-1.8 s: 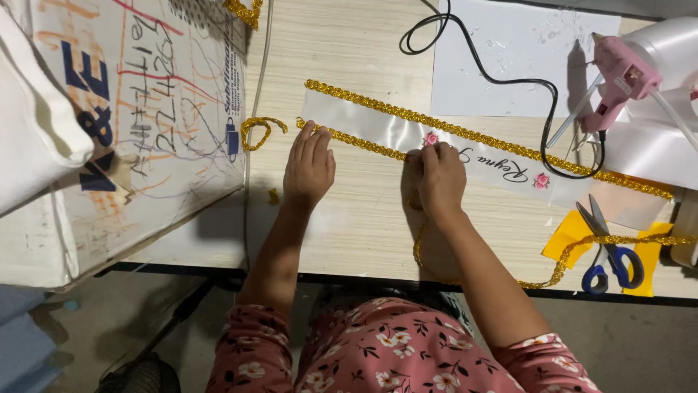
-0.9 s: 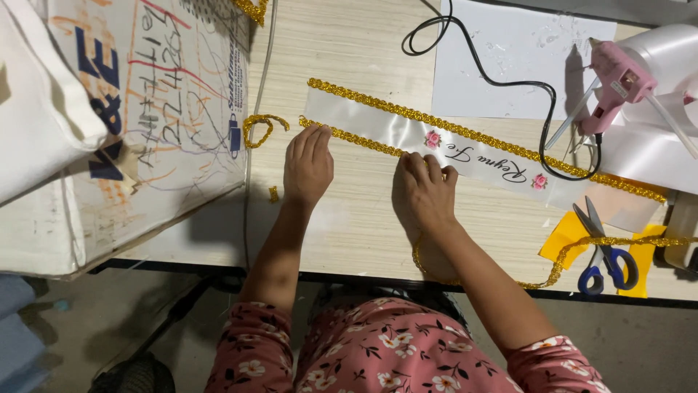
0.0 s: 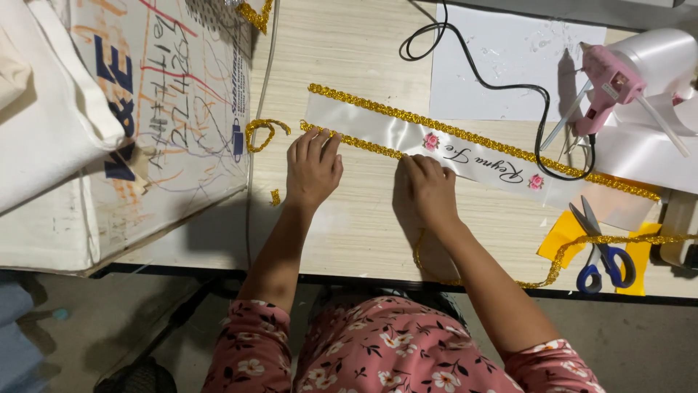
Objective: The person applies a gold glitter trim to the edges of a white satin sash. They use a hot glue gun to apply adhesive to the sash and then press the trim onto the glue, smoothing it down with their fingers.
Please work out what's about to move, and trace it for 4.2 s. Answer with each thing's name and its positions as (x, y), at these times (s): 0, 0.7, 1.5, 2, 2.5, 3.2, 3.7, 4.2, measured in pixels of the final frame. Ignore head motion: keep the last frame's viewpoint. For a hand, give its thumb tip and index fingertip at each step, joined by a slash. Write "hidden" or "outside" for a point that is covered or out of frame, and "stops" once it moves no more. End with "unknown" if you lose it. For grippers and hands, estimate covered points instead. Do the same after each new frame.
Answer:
white satin sash with lettering and roses: (477, 162) (477, 162) (477, 162) (477, 162) (466, 156) (464, 149) (470, 144) (469, 145)
long gold glitter trim: (404, 157) (418, 167) (429, 174) (428, 168) (441, 176) (452, 184) stops
left hand: (337, 155)/(337, 134) (329, 154)/(330, 136) (325, 155)/(327, 135) (318, 141)/(318, 126) (319, 122)/(315, 111) (280, 110)/(275, 104) (380, 116)/(396, 95) (375, 120)/(393, 99)
right hand: (412, 181)/(407, 156) (353, 176)/(353, 150) (390, 188)/(387, 162) (437, 184)/(442, 169) (460, 154)/(469, 151) (487, 123)/(486, 140) stops

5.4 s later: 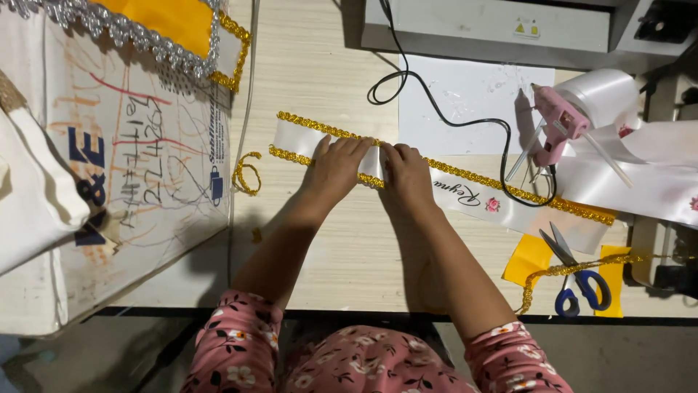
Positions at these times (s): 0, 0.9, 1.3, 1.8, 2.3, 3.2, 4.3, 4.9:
white satin sash with lettering and roses: (440, 186) (440, 186) (440, 186) (440, 186) (440, 186) (430, 183) (426, 180) (425, 179)
pink hot glue gun: (560, 121) (560, 121) (560, 121) (569, 127) (557, 100) (413, 151) (392, 148) (392, 147)
left hand: (347, 160)/(368, 138) (352, 155)/(363, 144) (357, 142)/(362, 136) (370, 149)/(378, 137) (365, 148)/(365, 149) (366, 138)/(367, 140) stops
right hand: (388, 165)/(384, 143) (389, 166)/(376, 143) (401, 168)/(391, 141) (560, 152)/(586, 148) (558, 118)/(574, 117) (424, 166)/(425, 153) (410, 158)/(415, 149) (413, 158)/(422, 152)

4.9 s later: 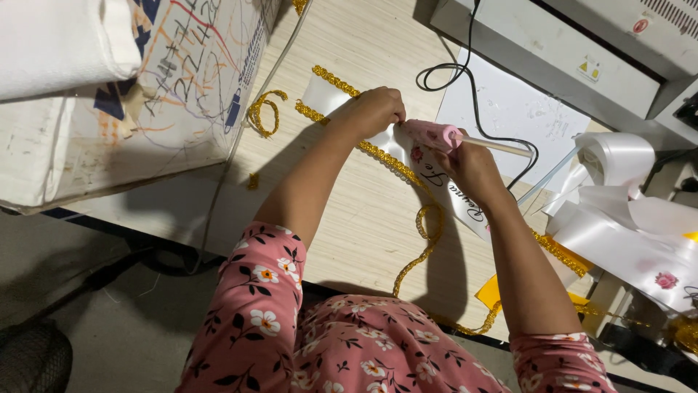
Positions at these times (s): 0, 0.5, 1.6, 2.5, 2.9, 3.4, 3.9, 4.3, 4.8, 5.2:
white satin sash with lettering and roses: (444, 182) (444, 182) (478, 196) (503, 204) stops
pink hot glue gun: (434, 136) (436, 140) (586, 162) (600, 166) stops
left hand: (397, 119)/(401, 122) (397, 120)/(399, 123) (392, 124)/(397, 124) (381, 135)/(404, 125) (381, 134)/(400, 127) (382, 134)/(398, 127) (379, 134)/(398, 128) (377, 130)/(397, 127) (383, 125)/(396, 122) (375, 125)/(399, 123)
right hand: (438, 157)/(447, 156) (440, 159)/(446, 154) (560, 177)/(577, 170) (412, 165)/(415, 141) (415, 166)/(415, 144) (413, 160)/(414, 138) (412, 163)/(413, 135) (410, 161)/(411, 138) (412, 159)/(413, 133) (414, 161)/(425, 145)

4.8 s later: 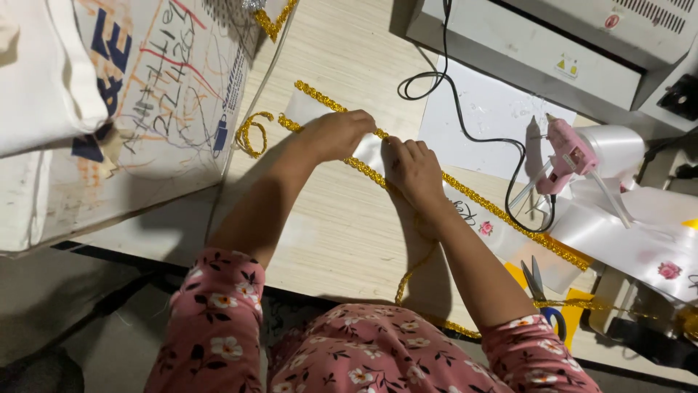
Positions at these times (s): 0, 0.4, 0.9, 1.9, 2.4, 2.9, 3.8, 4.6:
right hand: (392, 161)/(389, 136) (394, 163)/(403, 146) (401, 157)/(407, 136) (388, 168)/(384, 136) (393, 167)/(391, 140) (402, 165)/(397, 147) (383, 171)/(387, 157) (384, 164)/(385, 146)

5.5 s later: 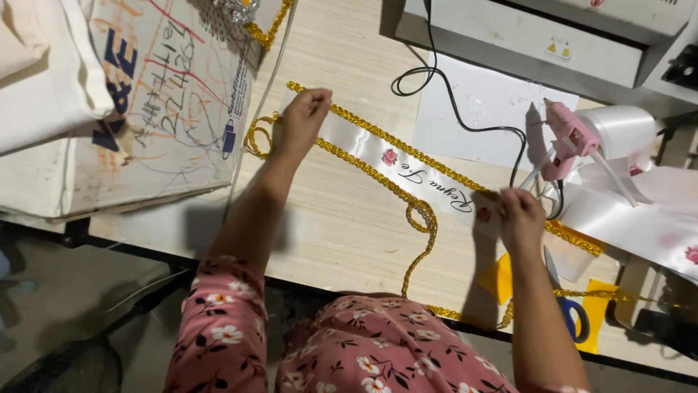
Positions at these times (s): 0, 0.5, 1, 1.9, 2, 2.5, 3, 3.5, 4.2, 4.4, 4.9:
white satin sash with lettering and roses: (434, 183) (441, 185) (435, 183) (435, 183) (435, 183) (430, 180) (425, 173) (412, 164) stops
long gold glitter trim: (421, 213) (421, 213) (438, 216) (453, 233) (444, 250) (452, 237) (470, 225) (460, 216) (473, 223) (447, 234) (340, 246)
left hand: (331, 104)/(332, 98) (334, 173)/(337, 158) (361, 178)/(363, 171) (330, 158)/(324, 148) (310, 151)/(301, 139) (293, 119)/(276, 106) (284, 98)/(279, 77) (275, 73)/(267, 58) (408, 211)/(403, 208) (411, 206)/(425, 219) (327, 198)/(324, 192)
right hand: (507, 192)/(504, 191) (497, 213)/(494, 209) (434, 216)/(440, 214) (509, 251)/(501, 243) (480, 260)/(469, 251) (500, 246)/(485, 236) (514, 250)/(519, 234) (497, 238)/(502, 224) (504, 233)/(496, 248) (451, 239)/(440, 248) (460, 242)/(463, 233)

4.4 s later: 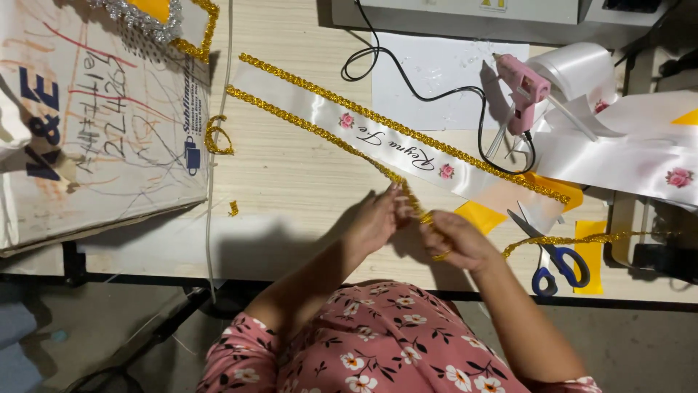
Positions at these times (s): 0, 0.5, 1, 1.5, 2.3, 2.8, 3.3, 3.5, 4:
long gold glitter trim: (417, 207) (311, 238) (323, 215) (338, 221) (316, 220) stops
pink hot glue gun: (523, 88) (523, 88) (523, 88) (527, 71) (464, 98) (357, 128) (345, 128) stops
left hand: (391, 189)/(409, 200) (304, 196)/(303, 192) (327, 175)/(317, 160) (341, 168)/(339, 163) (319, 140)/(310, 138) (310, 134)/(305, 133) stops
right hand: (438, 214)/(429, 225) (447, 215)/(448, 206) (538, 156)/(533, 160) (523, 94)/(530, 92) (468, 112)/(467, 100) (373, 142)/(377, 137) (364, 140)/(373, 135) (361, 139)/(372, 133) (358, 139)/(370, 130)

